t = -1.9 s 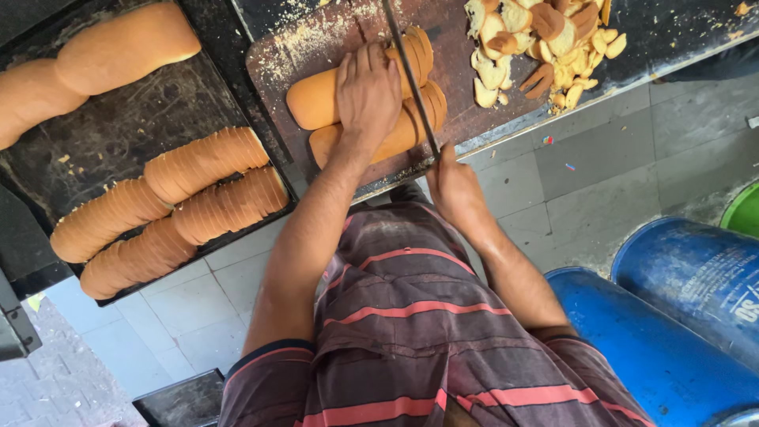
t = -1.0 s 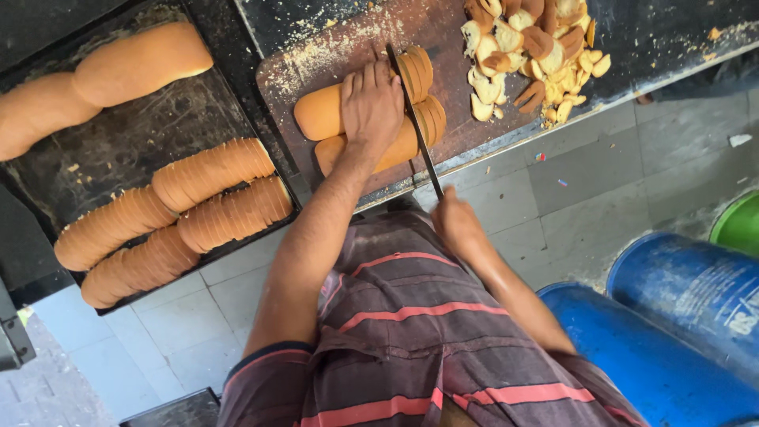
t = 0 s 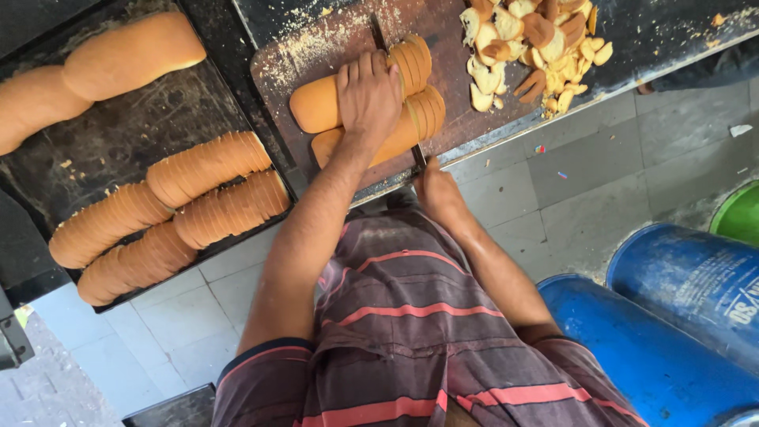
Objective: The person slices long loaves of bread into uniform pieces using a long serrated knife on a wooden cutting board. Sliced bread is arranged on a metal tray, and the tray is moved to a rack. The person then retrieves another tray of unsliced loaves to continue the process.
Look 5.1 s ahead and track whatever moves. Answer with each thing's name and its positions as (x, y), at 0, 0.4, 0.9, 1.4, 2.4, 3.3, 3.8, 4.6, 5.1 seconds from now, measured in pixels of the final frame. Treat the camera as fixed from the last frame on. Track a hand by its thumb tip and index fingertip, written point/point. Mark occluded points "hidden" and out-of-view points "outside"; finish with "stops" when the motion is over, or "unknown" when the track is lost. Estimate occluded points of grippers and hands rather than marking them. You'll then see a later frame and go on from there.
long serrated bread knife: (403, 102) (403, 90) (414, 119) (416, 124) (399, 93) (400, 97) (400, 92) (398, 101) (395, 102)
right hand: (422, 181)/(431, 177) (426, 169)/(436, 161) (436, 196)/(446, 190) (436, 203)/(448, 196) (421, 175)/(431, 167) (421, 173)/(432, 167) (420, 172)/(430, 165) (418, 179)/(428, 167) (417, 181)/(427, 169)

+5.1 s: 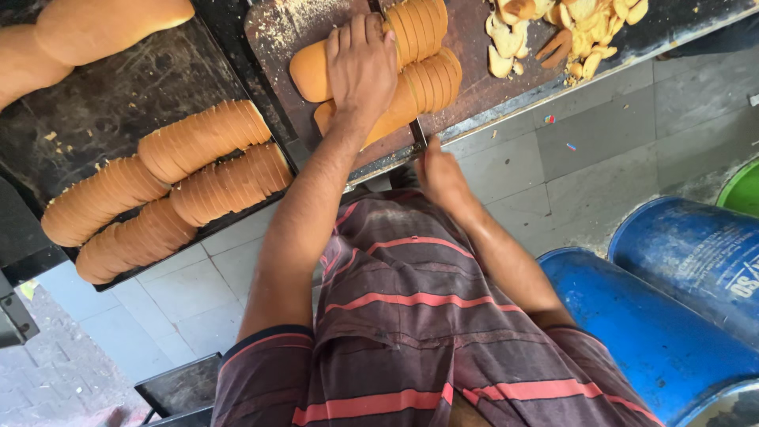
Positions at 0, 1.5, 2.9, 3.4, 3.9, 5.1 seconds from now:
long serrated bread knife: (400, 74) (415, 109) (400, 67) (401, 77) (414, 107) (403, 81)
right hand: (421, 160)/(432, 147) (437, 189)/(448, 185) (424, 155)/(436, 145) (423, 163)/(434, 154) (433, 189)/(445, 182) (429, 176)/(439, 168)

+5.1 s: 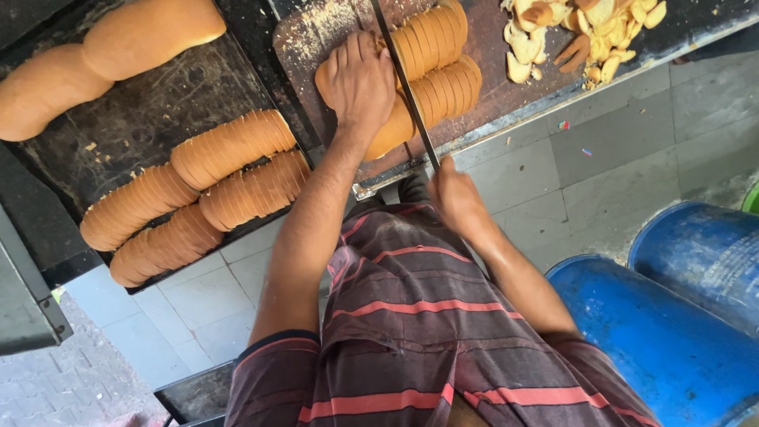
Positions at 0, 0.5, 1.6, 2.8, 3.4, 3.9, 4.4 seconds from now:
long serrated bread knife: (407, 91) (415, 114) (396, 79) (395, 71) (409, 109) (411, 125) (394, 79)
right hand: (433, 181)/(442, 174) (437, 192)/(448, 185) (420, 164)/(428, 150) (417, 158)/(428, 151) (431, 191)/(441, 182) (433, 198)/(442, 192) (417, 160)/(428, 154)

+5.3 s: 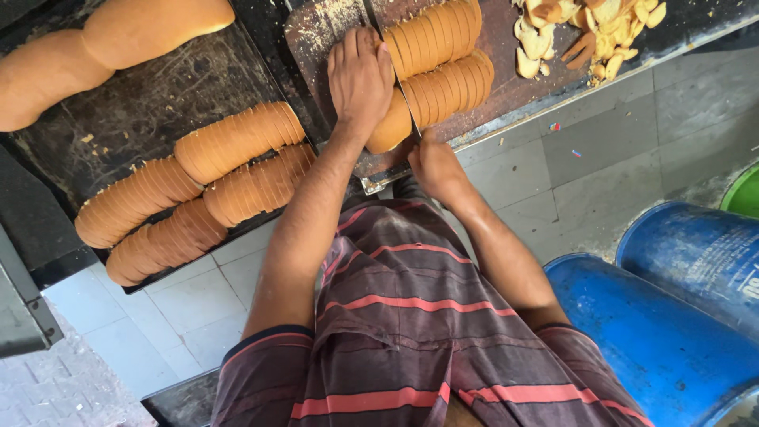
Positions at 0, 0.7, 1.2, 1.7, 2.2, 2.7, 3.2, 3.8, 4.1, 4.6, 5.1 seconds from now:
long serrated bread knife: (394, 71) (411, 120) (395, 75) (392, 74) (397, 74) (407, 103) (410, 123) (391, 84) (391, 82) (384, 71) (388, 78)
left hand: (382, 46)/(370, 31) (384, 43)/(373, 28) (373, 42)/(364, 29) (375, 46)/(366, 35) (383, 44)/(376, 33) (384, 44)/(377, 32) (381, 40)/(376, 31) (364, 41)/(360, 37) stops
right hand: (415, 150)/(424, 140) (436, 199)/(444, 193) (416, 153)/(429, 145) (413, 156)/(425, 149) (423, 161)/(432, 144) (433, 184)/(440, 176) (431, 199)/(441, 192) (414, 161)/(425, 153) (412, 160)/(421, 147) (407, 152)/(416, 144) (410, 161)/(420, 149)

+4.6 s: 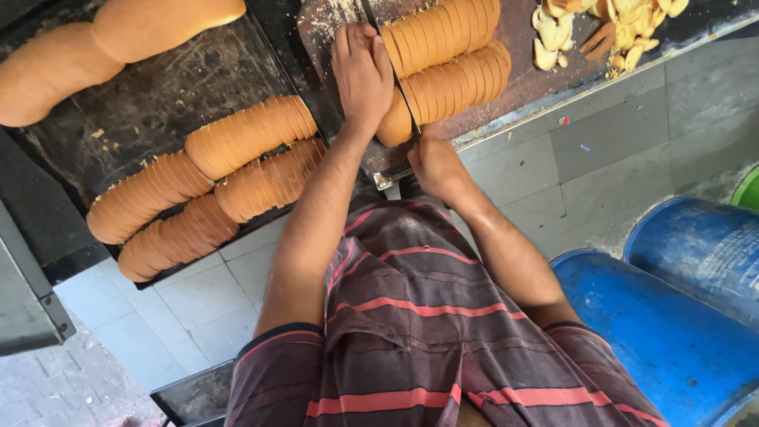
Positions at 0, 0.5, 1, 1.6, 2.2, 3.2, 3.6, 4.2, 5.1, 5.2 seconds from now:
long serrated bread knife: (393, 71) (397, 78) (408, 116) (396, 79) (405, 97) (410, 120) (412, 126) (390, 80) (389, 81) (397, 99)
left hand: (377, 39)/(374, 34) (379, 40)/(374, 29) (377, 40)/(374, 32) (372, 40)/(369, 36) (372, 38)/(369, 34) (372, 40)/(368, 33) (374, 40)/(370, 33) (362, 49)/(361, 35) stops
right hand: (415, 152)/(424, 144) (418, 161)/(428, 149) (431, 192)/(443, 186) (421, 160)/(433, 154) (435, 183)/(444, 176) (432, 196)/(443, 190) (435, 202)/(445, 196) (413, 158)/(426, 150) (412, 160)/(421, 154) (425, 183)/(435, 174)

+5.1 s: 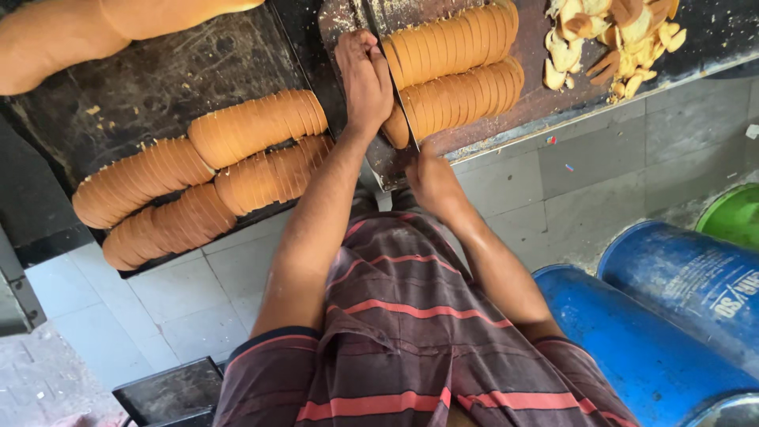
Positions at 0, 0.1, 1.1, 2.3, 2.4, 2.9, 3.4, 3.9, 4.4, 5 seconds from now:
long serrated bread knife: (394, 85) (400, 104) (404, 127) (391, 86) (392, 88) (401, 112) (409, 134) (405, 128) (398, 113) (394, 90)
right hand: (412, 165)/(422, 160) (424, 189)/(434, 180) (427, 207)/(439, 202) (414, 159)/(427, 153) (416, 163)/(427, 158) (429, 191)/(442, 190) (433, 206)/(445, 199) (427, 204)/(439, 197) (419, 185)/(430, 176) (418, 164)/(430, 157)

